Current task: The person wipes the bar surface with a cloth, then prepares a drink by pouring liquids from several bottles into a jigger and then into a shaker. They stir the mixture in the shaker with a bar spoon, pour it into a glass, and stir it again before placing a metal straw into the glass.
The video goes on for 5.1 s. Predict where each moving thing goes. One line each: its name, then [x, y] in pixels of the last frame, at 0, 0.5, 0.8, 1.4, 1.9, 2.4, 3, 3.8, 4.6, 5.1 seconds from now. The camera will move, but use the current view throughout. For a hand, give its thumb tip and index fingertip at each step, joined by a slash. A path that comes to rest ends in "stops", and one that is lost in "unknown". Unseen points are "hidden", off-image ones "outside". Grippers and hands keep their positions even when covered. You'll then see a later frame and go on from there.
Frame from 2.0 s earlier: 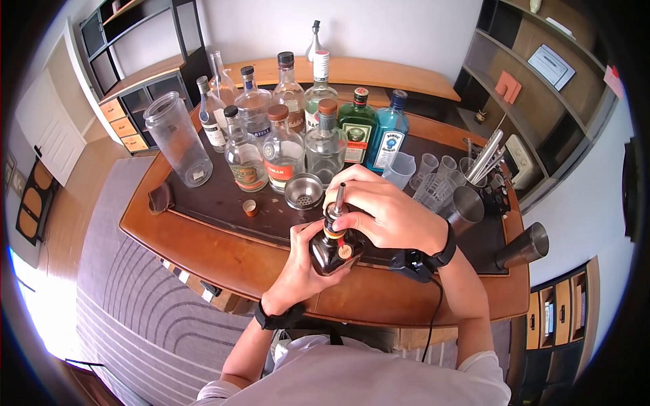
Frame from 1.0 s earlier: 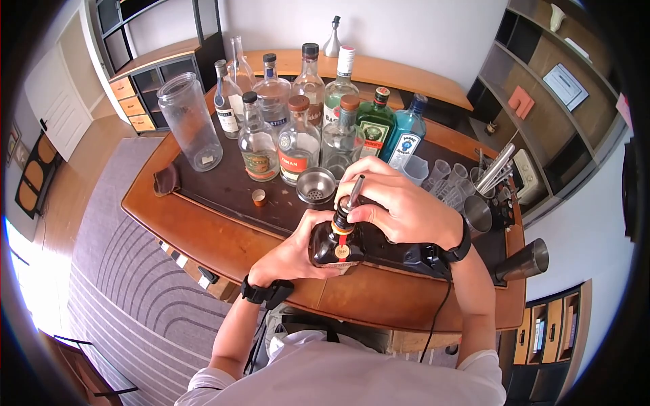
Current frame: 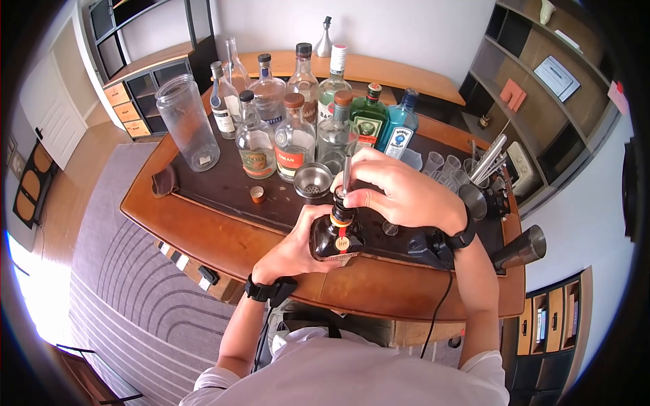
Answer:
square brown Cointreau bottle: [336, 234] [340, 235] [347, 236] [347, 232] [344, 230] [346, 229] [349, 232] [351, 244] [343, 236] [345, 239]
metal pour spout: [345, 181] [373, 156] [475, 127] [520, 182] hidden hidden hidden hidden hidden hidden
orange bottle cap: [257, 194] [257, 194] [257, 194] [257, 194] [257, 194] [257, 194] [257, 194] hidden [331, 182] [337, 201]
left hand: [341, 266]/[332, 209] [340, 267]/[329, 207] [338, 267]/[327, 210] [335, 263]/[323, 214] [336, 267]/[327, 213] [336, 265]/[324, 214] [343, 270]/[328, 204] [264, 208]/[266, 186] [353, 198]/[339, 163] [348, 218]/[348, 187]
right hand: [351, 204]/[344, 191] [369, 177]/[366, 157] [468, 136]/[468, 126] [521, 183]/[531, 184] [513, 197]/[514, 197] [510, 197]/[516, 195] [535, 165]/[538, 168] [371, 224]/[395, 194] [342, 245]/[344, 212] [344, 247]/[348, 215]

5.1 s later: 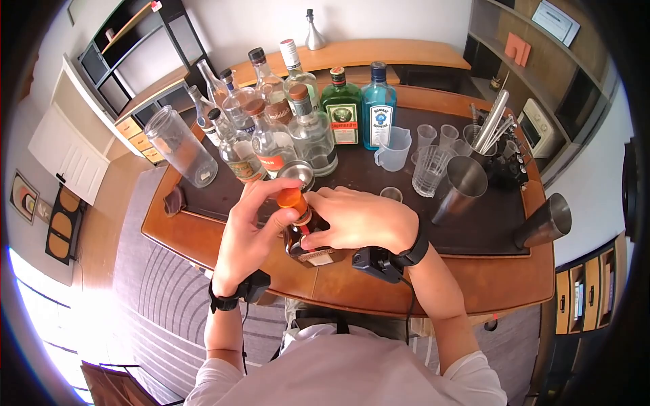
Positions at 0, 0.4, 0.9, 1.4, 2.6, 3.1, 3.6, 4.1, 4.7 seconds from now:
square brown Cointreau bottle: [310, 236] [312, 239] [316, 240] [311, 238] [295, 243] [289, 247] [293, 236] [289, 243] [295, 233]
orange bottle cap: [290, 200] [292, 206] [294, 202] [293, 204] [296, 203] [297, 217] [301, 202] [299, 201] [304, 197]
left hand: [298, 217]/[293, 185] [310, 223]/[312, 194] [329, 211]/[325, 182] [283, 211]/[270, 172] [259, 226]/[258, 207] [261, 241]/[254, 221] [286, 260]/[281, 234] [279, 257]/[276, 236] [280, 258]/[276, 240]
right hand: [304, 245]/[316, 211] [302, 244]/[312, 215] [306, 252]/[306, 227] [308, 245]/[314, 212] [271, 229]/[306, 199] [297, 224]/[296, 215] [305, 217]/[295, 201] [279, 216]/[317, 198] [288, 218]/[313, 192]

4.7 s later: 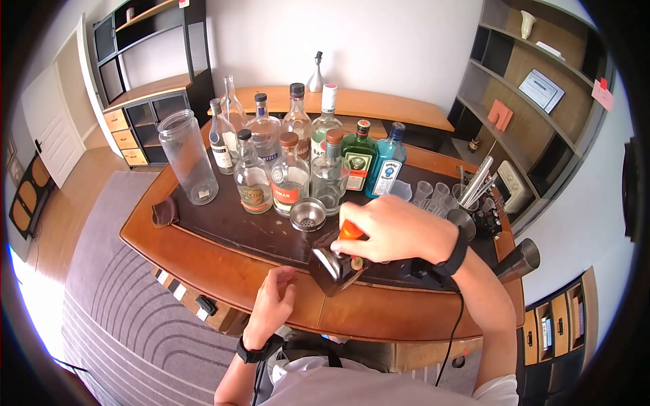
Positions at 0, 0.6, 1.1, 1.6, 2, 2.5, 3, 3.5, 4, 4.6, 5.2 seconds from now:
square brown Cointreau bottle: [338, 261] [452, 122] [434, 133] [420, 156] [416, 173] stops
orange bottle cap: [351, 230] [487, 63] [449, 94] [433, 122] [425, 138] [424, 140] stops
twisted bar spoon with fork end: hidden hidden hidden hidden hidden hidden hidden [489, 168] [489, 168] [481, 153] [526, 140]
left hand: [291, 287]/[288, 270] [288, 286]/[291, 276] [284, 283]/[289, 277] [282, 282]/[288, 276] [283, 283]/[289, 276] [284, 283]/[290, 276] [289, 282]/[292, 271] [316, 269]/[312, 251] [375, 236]/[379, 238] [374, 230]/[377, 243] [378, 226]/[383, 239]
right hand: [338, 247]/[358, 226] [467, 55]/[481, 74] [440, 92]/[452, 100] [425, 122]/[438, 128] [416, 141]/[429, 143] [412, 144]/[430, 154] [465, 132]/[472, 145] [533, 196]/[512, 229] [501, 156]/[499, 166] [490, 133]/[490, 137] [549, 112]/[545, 118]

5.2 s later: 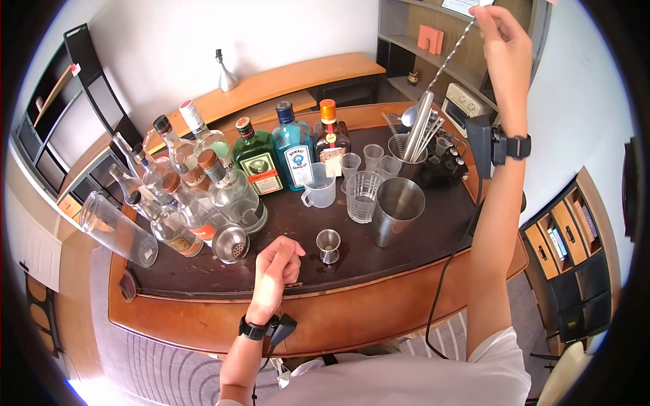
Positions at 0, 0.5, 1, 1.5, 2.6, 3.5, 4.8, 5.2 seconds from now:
twisted bar spoon with fork end: [447, 61] [546, 160] [468, 180] [440, 170] [411, 167] [360, 204] [354, 197] [352, 199]
steel jigger: [328, 246] [328, 246] [329, 246] [296, 216] [285, 208] stops
steel shaker tin: [396, 211] [396, 211] [396, 211] [396, 211] [396, 211] [353, 254] [350, 250] [348, 249]
left hand: [290, 242]/[302, 254] [412, 244]/[370, 194] [341, 256]/[317, 217] [303, 219]/[279, 191] [388, 250]/[356, 198] [363, 286]/[332, 229] stops
right hand: [480, 8]/[476, 18] [515, 46]/[496, 53] [458, 98]/[447, 106] [447, 110]/[437, 116] [407, 144]/[408, 145] [348, 219]/[354, 218] [332, 205]/[353, 212] [342, 195]/[358, 206]

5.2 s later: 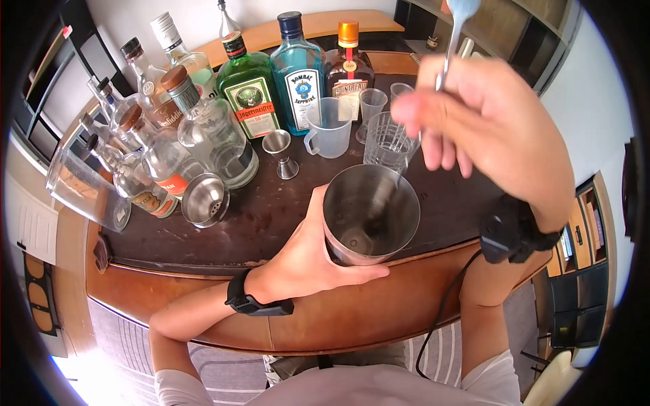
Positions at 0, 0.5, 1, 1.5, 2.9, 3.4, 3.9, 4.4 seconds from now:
twisted bar spoon with fork end: [433, 101] [439, 129] [454, 84] [403, 83] [437, 155] [418, 174] [415, 101] [426, 85]
right hand: [392, 108]/[413, 140] [357, 156]/[395, 174] [406, 62]/[425, 99] [370, 116]/[391, 129] [376, 189]/[408, 196] [348, 204]/[372, 205] [360, 102]/[384, 144] [390, 74]/[418, 112]

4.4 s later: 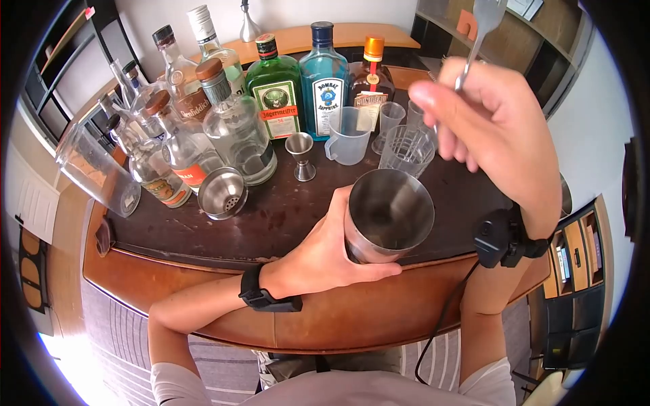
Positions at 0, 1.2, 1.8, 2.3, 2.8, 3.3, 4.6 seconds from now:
twisted bar spoon with fork end: [450, 101] [479, 128] [450, 147] [387, 145] [495, 129] [484, 172] [485, 158]
left hand: [395, 274]/[371, 182] [395, 272]/[371, 181] [394, 274]/[369, 182] [395, 275]/[371, 187] [393, 272]/[370, 178] [394, 273]/[370, 178] [395, 265]/[353, 178]
right hand: [421, 90]/[441, 124] [496, 63]/[491, 104] [440, 155]/[434, 160] [380, 174]/[374, 172] [557, 82]/[535, 103] [500, 178]/[492, 172] [567, 167]/[547, 147]

